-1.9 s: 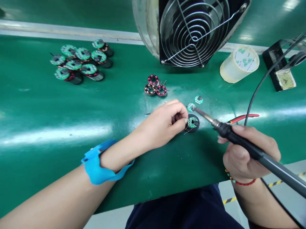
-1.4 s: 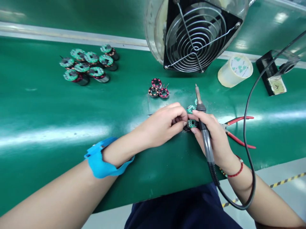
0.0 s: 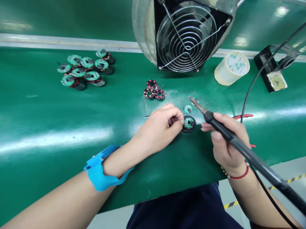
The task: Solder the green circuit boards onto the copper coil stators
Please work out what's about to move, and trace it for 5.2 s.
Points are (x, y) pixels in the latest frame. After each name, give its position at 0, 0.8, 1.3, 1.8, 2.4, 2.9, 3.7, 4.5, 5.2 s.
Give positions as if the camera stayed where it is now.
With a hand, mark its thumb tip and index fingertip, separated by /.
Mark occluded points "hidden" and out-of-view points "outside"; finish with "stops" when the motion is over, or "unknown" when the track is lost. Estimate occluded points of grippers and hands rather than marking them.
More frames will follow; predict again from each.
soldering iron: (237, 144) (241, 144) (242, 142) (202, 131) (205, 131) (201, 130) (208, 144) hidden hidden
left hand: (180, 121)/(180, 127) (179, 120)/(180, 126) (179, 120)/(181, 127) (178, 119)/(178, 125) (181, 130)/(180, 135) (181, 126)/(181, 131) (183, 124)/(184, 130) (179, 124)/(180, 130) (178, 124)/(179, 130)
right hand: (210, 134)/(214, 115) (222, 143)/(215, 127) (219, 141)/(219, 119) (189, 129)/(185, 113) (193, 130)/(188, 112) (185, 132)/(186, 113) (194, 134)/(187, 121) unknown

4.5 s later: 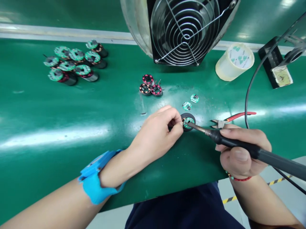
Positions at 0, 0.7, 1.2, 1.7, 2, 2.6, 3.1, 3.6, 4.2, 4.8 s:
soldering iron: hidden hidden (229, 141) (210, 132) (213, 132) (220, 139) (209, 138) (236, 105) (254, 109) (232, 126)
coil stator with green circuit board: (188, 123) (188, 122) (188, 123) (188, 124) (191, 123) (195, 127) (190, 128) (121, 81) (97, 71) (72, 62)
copper coil stator: (145, 89) (145, 89) (145, 89) (145, 89) (145, 89) (145, 89) (145, 89) (145, 89) (145, 89) (165, 108)
left hand: (177, 122)/(178, 129) (177, 122)/(178, 129) (177, 122)/(179, 128) (185, 129)/(189, 118) (189, 126)/(190, 123) (194, 125)/(200, 116) (195, 125)/(205, 125) (125, 88)/(130, 82) (102, 71)/(102, 62) (166, 115)/(172, 106)

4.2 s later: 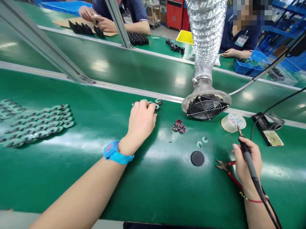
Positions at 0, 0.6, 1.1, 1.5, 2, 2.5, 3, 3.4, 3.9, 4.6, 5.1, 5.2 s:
soldering iron: (247, 158) (229, 166) (221, 169) (210, 168) (210, 172) (214, 169) (214, 171) (221, 167) (211, 165) (213, 166) (211, 171) (210, 171)
coil stator with green circuit board: (156, 115) (147, 109) stops
copper coil stator: (176, 128) (187, 142) (203, 168) (199, 164) (200, 165) (200, 161) (193, 158) (198, 158) (195, 155) (202, 161) (202, 163) (201, 163)
left hand: (157, 115)/(158, 110) (185, 147)/(189, 142) (192, 161)/(201, 159) (197, 162)/(187, 169) (197, 158)/(191, 160) (195, 150)/(190, 154) (196, 155)/(190, 159) (193, 152)/(192, 151) (196, 158)/(198, 153) (202, 168)/(199, 158) (195, 153)/(189, 157) (196, 155)/(189, 159)
right hand: (234, 145)/(238, 138) (214, 157)/(216, 145) (200, 178)/(212, 151) (196, 169)/(198, 154) (196, 171)/(198, 158) (198, 167)/(201, 156) (200, 166)/(203, 155) (209, 163)/(216, 151) (205, 161)/(205, 150) (200, 165)/(204, 152) (200, 168)/(200, 155) (200, 169)/(199, 156)

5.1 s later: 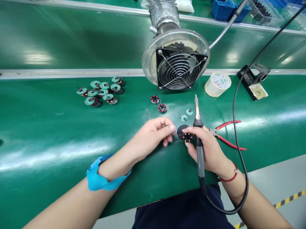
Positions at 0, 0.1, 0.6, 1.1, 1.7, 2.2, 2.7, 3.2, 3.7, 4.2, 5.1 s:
soldering iron: (199, 141) (198, 141) (202, 136) (206, 132) (206, 136) (215, 130) (198, 138) (196, 133) (196, 131) (201, 137) (219, 149)
copper coil stator: (188, 137) (187, 137) (188, 132) (185, 132) (184, 132) (184, 132) (180, 132) (180, 134) (181, 134) (183, 132) (184, 132)
round green circuit board: (184, 118) (184, 118) (184, 118) (184, 118) (195, 130) (199, 125) (183, 133) (184, 131) stops
left hand: (178, 128)/(174, 134) (180, 130)/(174, 136) (169, 119)/(166, 126) (180, 118)/(182, 117) (197, 129)/(190, 122) (185, 135)/(187, 133) (176, 135)/(184, 128) (177, 129)/(180, 133) (180, 129)/(182, 132) (178, 128)/(179, 131) (177, 129)/(177, 133)
right hand: (188, 141)/(184, 130) (188, 142)/(182, 131) (189, 138)/(188, 125) (199, 135)/(195, 118) (192, 136)/(191, 124) (199, 130)/(207, 114) (186, 138)/(185, 123) (185, 134)/(183, 120) (188, 131)/(183, 119) (192, 134)/(187, 122) (204, 151)/(199, 136)

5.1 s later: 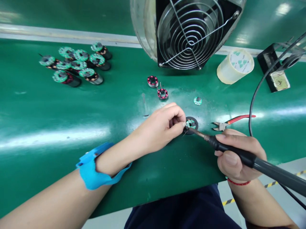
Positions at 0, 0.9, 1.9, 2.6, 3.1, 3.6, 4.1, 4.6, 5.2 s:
soldering iron: (246, 158) (250, 158) (205, 134) (216, 142) (230, 147) (249, 154) (247, 153) (203, 131) (205, 127)
right hand: (220, 156)/(214, 136) (221, 154)/(220, 132) (191, 132)/(188, 113) (202, 133)/(198, 116) unknown

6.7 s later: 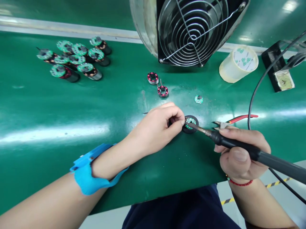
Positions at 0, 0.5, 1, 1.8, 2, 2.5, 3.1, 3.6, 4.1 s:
soldering iron: (249, 151) (245, 150) (209, 127) (209, 129) (215, 130) (222, 134) (219, 141) (219, 135) (222, 138)
copper coil stator: (190, 125) (190, 124) (188, 125) (188, 124) (187, 122) (184, 119) (191, 127) (164, 99) hidden
round green circuit board: (190, 123) (190, 122) (190, 123) (193, 124) (197, 125) (200, 124) (197, 129) (170, 102) hidden
left hand: (182, 120)/(181, 127) (181, 121)/(181, 127) (181, 121)/(182, 127) (185, 128)/(192, 118) (188, 127)/(195, 121) (191, 125)/(191, 120) (197, 124)/(207, 122) (165, 104)/(168, 98) (116, 68)/(122, 57)
right hand: (236, 150)/(221, 132) (232, 149)/(221, 133) (191, 130)/(192, 110) (194, 129)/(191, 115) (196, 131)/(201, 116) (199, 131)/(208, 115) (198, 136)/(200, 126) (197, 134)/(203, 117) (203, 133)/(207, 117)

